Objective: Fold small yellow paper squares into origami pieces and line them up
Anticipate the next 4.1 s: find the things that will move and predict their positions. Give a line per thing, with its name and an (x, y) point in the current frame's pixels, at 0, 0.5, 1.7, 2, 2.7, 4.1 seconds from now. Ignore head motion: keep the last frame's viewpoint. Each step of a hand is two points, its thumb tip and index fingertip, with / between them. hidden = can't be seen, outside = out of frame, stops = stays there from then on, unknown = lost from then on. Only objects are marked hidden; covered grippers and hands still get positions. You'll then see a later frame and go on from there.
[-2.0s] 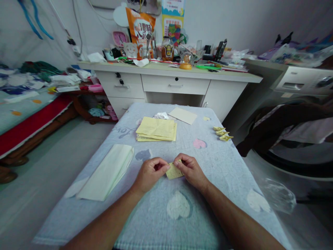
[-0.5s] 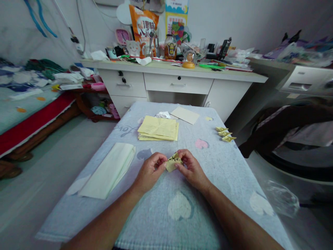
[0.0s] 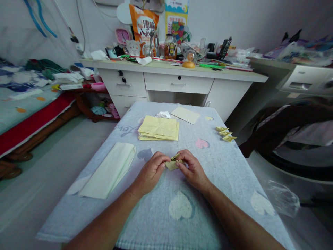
right hand: (177, 163)/(176, 164) (177, 163)/(177, 165) (176, 163)/(180, 150) (177, 161)/(178, 165) stops

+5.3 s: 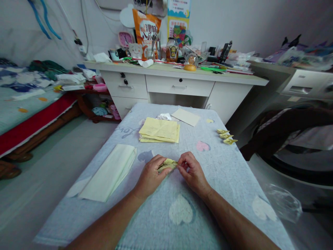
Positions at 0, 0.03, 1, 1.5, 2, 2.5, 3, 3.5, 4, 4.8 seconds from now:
small folded yellow paper with black markings: (168, 165) (168, 165) (169, 166) (169, 167) (170, 169) (170, 170) (174, 169) (171, 171) (172, 173) (173, 173)
left hand: (171, 168)/(170, 167) (171, 168)/(170, 168) (171, 167)/(169, 170) (170, 167)/(167, 168) (171, 167)/(169, 168) (170, 165)/(167, 170) (164, 169)/(168, 170) (159, 169)/(165, 171) (159, 172)/(166, 173) (167, 179)/(169, 175)
right hand: (179, 166)/(178, 166) (179, 166)/(178, 166) (181, 167)/(180, 164) (178, 166)/(180, 169) (176, 167)/(179, 172) (178, 165)/(179, 166) (182, 169)/(179, 168) (172, 185)/(170, 173) (179, 177)/(175, 178) (174, 185)/(171, 177)

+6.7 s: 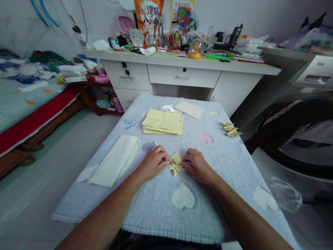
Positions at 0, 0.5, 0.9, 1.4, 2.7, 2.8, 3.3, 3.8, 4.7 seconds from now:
left hand: (168, 162)/(168, 163) (168, 162)/(168, 164) (168, 164)/(168, 165) (168, 161)/(168, 164) (177, 167)/(179, 165) (176, 168)/(178, 165) (174, 169)/(177, 167) (175, 170)/(178, 166) (166, 171)/(174, 164)
right hand: (183, 163)/(182, 166) (179, 167)/(181, 163) (178, 163)/(180, 166) (182, 159)/(183, 162) (181, 159)/(184, 163) (181, 159)/(184, 163) (183, 160)/(186, 163) (187, 156)/(186, 151) (178, 160)/(178, 147)

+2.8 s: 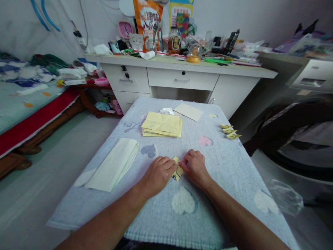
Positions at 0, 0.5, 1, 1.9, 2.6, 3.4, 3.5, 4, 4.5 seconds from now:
left hand: (176, 171)/(178, 168) (174, 172)/(176, 170) (174, 174)/(178, 169) (166, 174)/(173, 167) (171, 174)/(175, 170) (176, 168)/(178, 168) stops
right hand: (180, 162)/(183, 166) (183, 163)/(185, 166) (186, 159)/(186, 154) (177, 163)/(177, 150) (177, 163)/(177, 149) (188, 164)/(187, 145) (188, 163)/(186, 147) (184, 169)/(183, 165) (182, 167)/(182, 166)

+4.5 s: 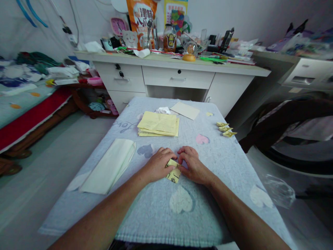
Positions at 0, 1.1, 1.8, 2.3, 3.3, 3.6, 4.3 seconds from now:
small folded yellow paper with black markings: (174, 171) (177, 164) (176, 162) (176, 162) (176, 159) stops
left hand: (173, 165)/(177, 161) (169, 165)/(171, 167) (172, 168)/(171, 166) (174, 170)/(175, 169) (173, 161)/(169, 165) stops
right hand: (180, 166)/(180, 165) (185, 166)/(179, 165) (181, 166)/(182, 166) (185, 166)/(185, 166) (181, 162)/(183, 164) (178, 162)/(180, 163) (179, 159)/(182, 162)

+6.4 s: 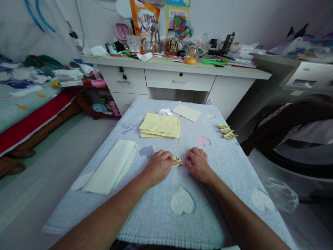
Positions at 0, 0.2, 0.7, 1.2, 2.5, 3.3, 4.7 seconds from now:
left hand: (170, 165)/(181, 164) (172, 166)/(181, 163) (173, 166)/(180, 164) (178, 165)/(178, 165) (178, 163)/(179, 161) (174, 164)/(177, 158) (169, 167)/(169, 160)
right hand: (184, 160)/(186, 161) (180, 162)/(185, 157) (183, 161)/(185, 157) (186, 162)/(186, 163) (182, 161)/(185, 159) (180, 163)/(178, 164) (179, 164)/(178, 157)

